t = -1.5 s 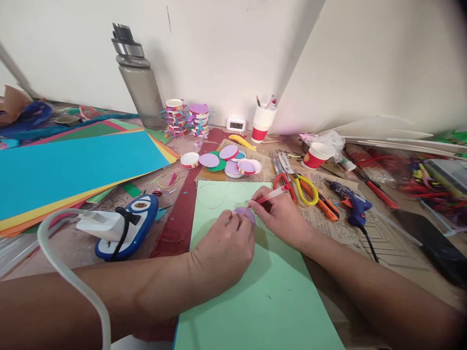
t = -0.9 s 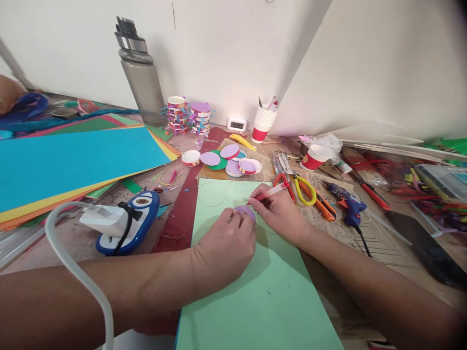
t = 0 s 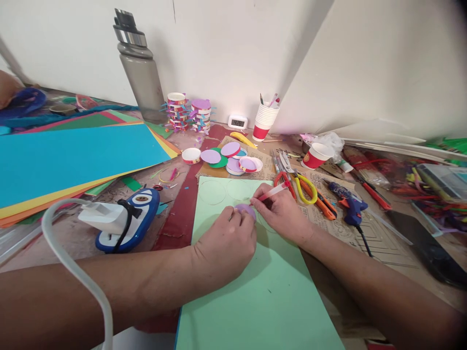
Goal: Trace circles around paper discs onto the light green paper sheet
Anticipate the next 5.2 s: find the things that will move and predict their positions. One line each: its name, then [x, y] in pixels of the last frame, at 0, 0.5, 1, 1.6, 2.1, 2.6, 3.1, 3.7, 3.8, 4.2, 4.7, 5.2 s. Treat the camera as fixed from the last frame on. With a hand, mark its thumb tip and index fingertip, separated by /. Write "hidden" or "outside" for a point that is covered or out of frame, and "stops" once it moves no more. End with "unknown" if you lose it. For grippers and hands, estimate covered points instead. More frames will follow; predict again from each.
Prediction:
white pen with red tip: [271, 192] [264, 191] [258, 188] [257, 188] [264, 185] [271, 187] [275, 192] [275, 191] [275, 191] [277, 191] [280, 196] [283, 203]
left hand: [245, 235]/[248, 224] [245, 236]/[245, 227] [242, 240]/[245, 227] [239, 240]/[247, 224] [240, 240]/[247, 224] [241, 239]/[245, 227] [238, 234]/[244, 227] [237, 234]/[240, 232] [237, 234]/[239, 231] [238, 234]/[240, 230] [238, 233]/[239, 232] [235, 222]/[245, 221]
right hand: [253, 200]/[257, 207] [246, 198]/[251, 207] [238, 198]/[242, 207] [237, 198]/[242, 206] [243, 196]/[248, 206] [250, 197]/[256, 206] [254, 200]/[260, 209] [254, 199]/[258, 207] [254, 199]/[257, 208] [255, 199]/[259, 208] [258, 204]/[262, 213] [261, 210]/[266, 220]

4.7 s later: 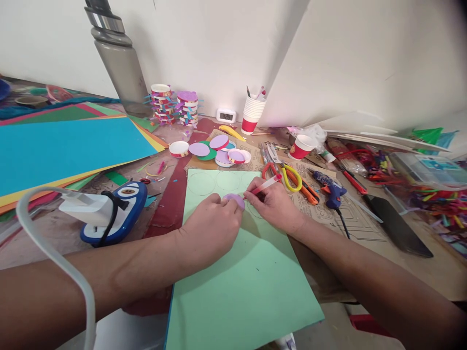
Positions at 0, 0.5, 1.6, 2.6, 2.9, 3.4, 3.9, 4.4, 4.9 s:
white pen with red tip: [266, 185] [268, 190] [259, 201] [254, 202] [260, 203] [273, 196] [266, 195] [267, 192] [264, 192]
left hand: [228, 222]/[228, 221] [224, 212]/[234, 211] [228, 206]/[226, 201] unknown
right hand: [246, 194]/[250, 201] [248, 199]/[253, 207] [237, 212]/[241, 221] [232, 213]/[235, 219] [235, 214]/[238, 222] [246, 205]/[250, 211] [244, 196]/[244, 197] stops

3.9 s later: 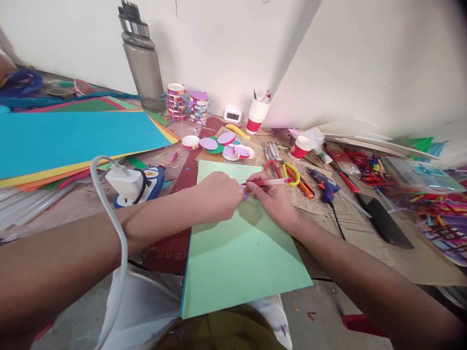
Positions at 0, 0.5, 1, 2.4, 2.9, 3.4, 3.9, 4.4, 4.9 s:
white pen with red tip: [267, 183] [268, 181] [265, 181] [243, 174] [242, 172] [243, 171] [241, 170] [243, 166] [244, 165]
left hand: [227, 201]/[233, 203] [247, 216]/[248, 207] [279, 248]/[260, 212] [277, 244]/[262, 213] stops
right hand: [248, 182]/[248, 184] [247, 182]/[246, 185] [247, 182]/[245, 185] [227, 192]/[232, 197] [227, 188]/[232, 194] [227, 190]/[233, 196] [226, 184]/[231, 191] [227, 180]/[232, 186] [229, 177]/[233, 183]

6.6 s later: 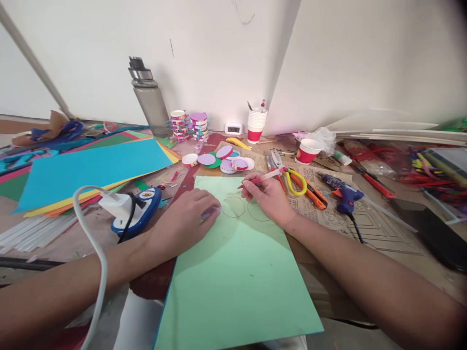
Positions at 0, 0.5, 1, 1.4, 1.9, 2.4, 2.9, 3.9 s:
white pen with red tip: [264, 177] [258, 197] [261, 203] [275, 178] [282, 166] [260, 185] [251, 188] [270, 173]
left hand: [221, 211]/[219, 213] [204, 195]/[207, 199] [216, 218]/[219, 221] [213, 208]/[215, 214] [238, 163]/[236, 170] [230, 182]/[229, 188] [234, 177]/[229, 185] [227, 185]/[226, 185]
right hand: [243, 182]/[243, 188] [238, 198]/[233, 201] [241, 202]/[236, 204] [250, 180]/[249, 184] [261, 165]/[258, 169] [247, 184]/[238, 182] [253, 188]/[245, 185] [247, 171]/[242, 174]

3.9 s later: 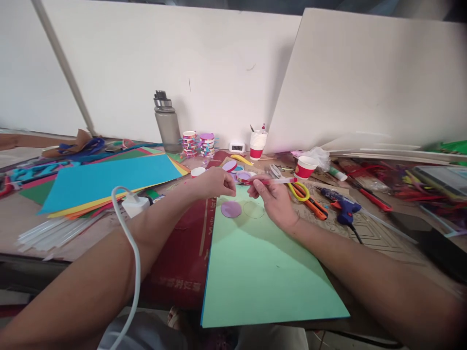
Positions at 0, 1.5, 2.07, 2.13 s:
left hand: [233, 193]/[232, 195] [232, 212]/[231, 214] stops
right hand: [253, 179]/[247, 183] [250, 187]/[246, 192] [250, 187]/[247, 198] [250, 187]/[247, 196]

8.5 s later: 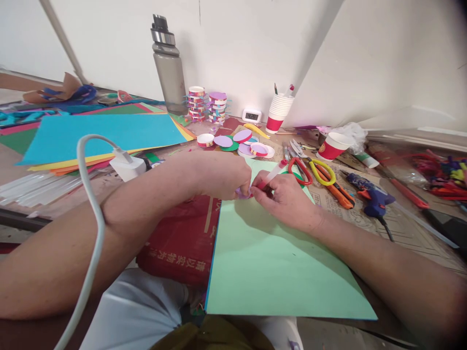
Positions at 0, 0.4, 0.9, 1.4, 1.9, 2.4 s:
white pen with red tip: [271, 175] [271, 174] [282, 166] [277, 169] [285, 163] [332, 136]
right hand: [255, 190]/[257, 200] [253, 190]/[257, 200] [261, 174]/[261, 181] [259, 174]/[258, 181] [266, 163]/[263, 172] [303, 131]/[294, 144]

